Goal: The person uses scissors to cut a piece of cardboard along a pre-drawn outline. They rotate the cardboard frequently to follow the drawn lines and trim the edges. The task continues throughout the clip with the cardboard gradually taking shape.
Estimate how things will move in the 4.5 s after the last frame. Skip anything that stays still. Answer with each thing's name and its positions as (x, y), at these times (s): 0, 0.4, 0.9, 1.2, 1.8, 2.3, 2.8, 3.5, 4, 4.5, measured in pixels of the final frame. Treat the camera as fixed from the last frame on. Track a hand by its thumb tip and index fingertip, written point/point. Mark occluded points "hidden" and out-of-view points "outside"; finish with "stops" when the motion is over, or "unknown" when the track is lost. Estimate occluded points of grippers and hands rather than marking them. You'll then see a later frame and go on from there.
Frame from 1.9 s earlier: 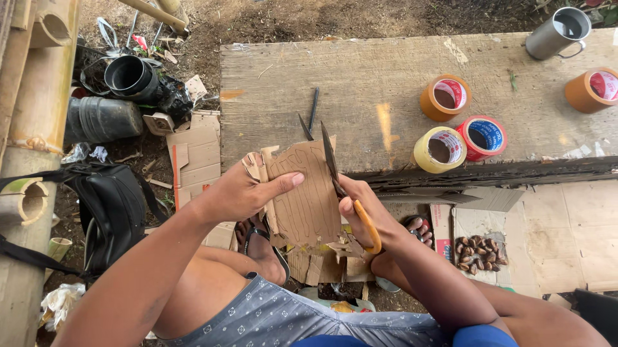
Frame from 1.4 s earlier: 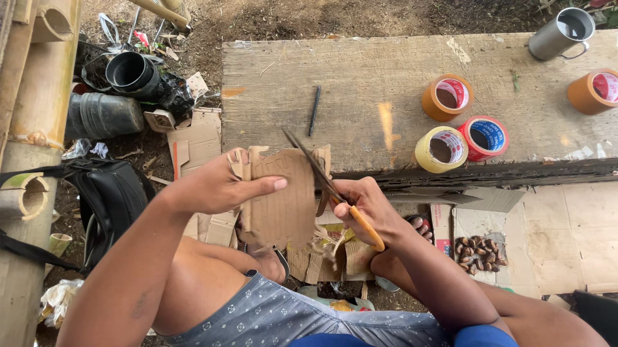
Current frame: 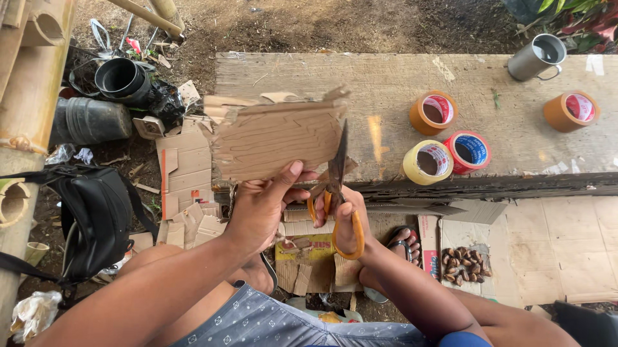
orange-handled scissors: (335, 189) (330, 189) (317, 194) (315, 191) (312, 192) (308, 197) (309, 195) (307, 196) (309, 195) (313, 195)
cardboard piece with drawn outline: (278, 141) (276, 121) (272, 110) (281, 108) (279, 102) (283, 107) (276, 83) (286, 82) (315, 109) (309, 112)
left hand: (294, 167)/(303, 162) (286, 156)/(294, 152) (264, 144)/(271, 154) (268, 147)/(274, 147) (275, 149)/(271, 138) (267, 151)/(256, 130) (263, 137)/(246, 102) (265, 141)/(242, 94) (286, 160)/(278, 113) (282, 159)/(271, 112)
right hand: (350, 212)/(322, 209) (347, 209)/(324, 212) (322, 205)/(323, 220) (315, 200)/(323, 216) (312, 195)/(317, 217) (324, 221)/(315, 220) (323, 221)/(316, 219) (320, 224)/(312, 221) (324, 222)/(312, 214) (321, 225)/(323, 219)

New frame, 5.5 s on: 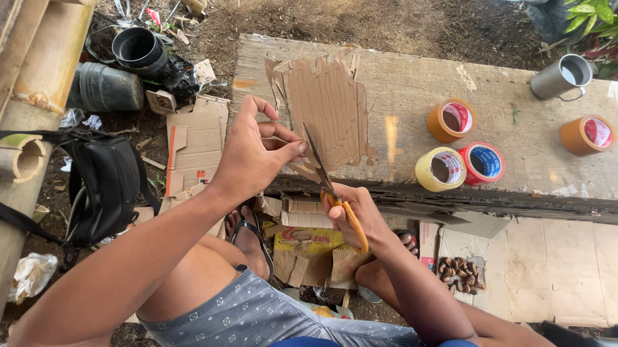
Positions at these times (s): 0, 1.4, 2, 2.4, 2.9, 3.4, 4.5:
cardboard piece with drawn outline: (324, 112) (320, 125) (317, 128) (317, 127) (334, 137) (328, 137) (334, 152)
left hand: (300, 142)/(274, 117) (297, 147)/(298, 164) (293, 147)/(291, 166) (280, 126)/(283, 145) (298, 138)/(301, 155) (273, 114)/(272, 102) (283, 132)/(285, 117)
right hand: (334, 216)/(336, 214) (327, 200)/(336, 215) (323, 198)/(337, 216) (323, 202)/(339, 217) (325, 199)/(340, 222) (325, 209)/(336, 213) (339, 216)/(329, 217)

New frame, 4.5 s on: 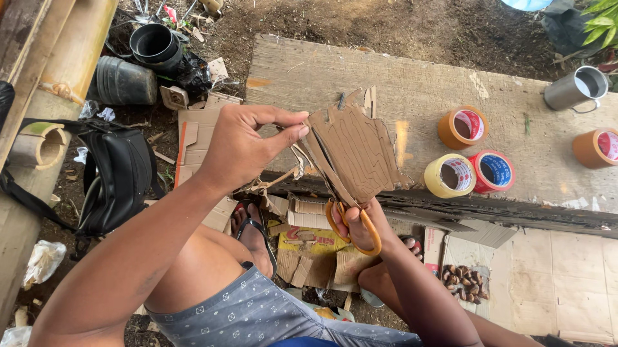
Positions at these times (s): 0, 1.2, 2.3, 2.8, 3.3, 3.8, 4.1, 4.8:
orange-handled scissors: (338, 197) (329, 189) (355, 200) (361, 201) (358, 192) (353, 190) stops
cardboard piece with drawn outline: (351, 154) (308, 109) (341, 144) (350, 145) (361, 123) (392, 165) (393, 135) (382, 112)
left hand: (302, 132)/(304, 118) (263, 95)/(265, 77) (295, 124)/(301, 117) (283, 124)/(285, 121) (297, 120)/(298, 118) (328, 163)/(330, 161) (335, 167)/(334, 166) (324, 150)/(318, 137)
right hand: (352, 218)/(340, 219) (353, 218)/(326, 228) (379, 216)/(363, 229) (362, 213)/(362, 226) (364, 205)/(358, 218) (354, 215)/(348, 208) (361, 212)/(343, 207) (364, 218)/(357, 212)

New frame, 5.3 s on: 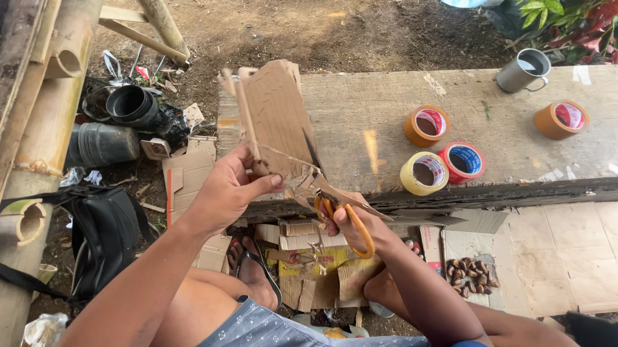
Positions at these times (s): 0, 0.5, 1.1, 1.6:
orange-handled scissors: (326, 190) (320, 198) (321, 199) (316, 204)
cardboard piece with drawn outline: (278, 120) (259, 128) (259, 132) (250, 137)
left hand: (276, 179)/(276, 153) (264, 171)/(260, 147) (268, 176)/(272, 163) (255, 154)/(259, 146)
right hand: (338, 216)/(324, 216) (326, 236)/(329, 217) (312, 224)/(329, 220) (306, 230)/(324, 224)

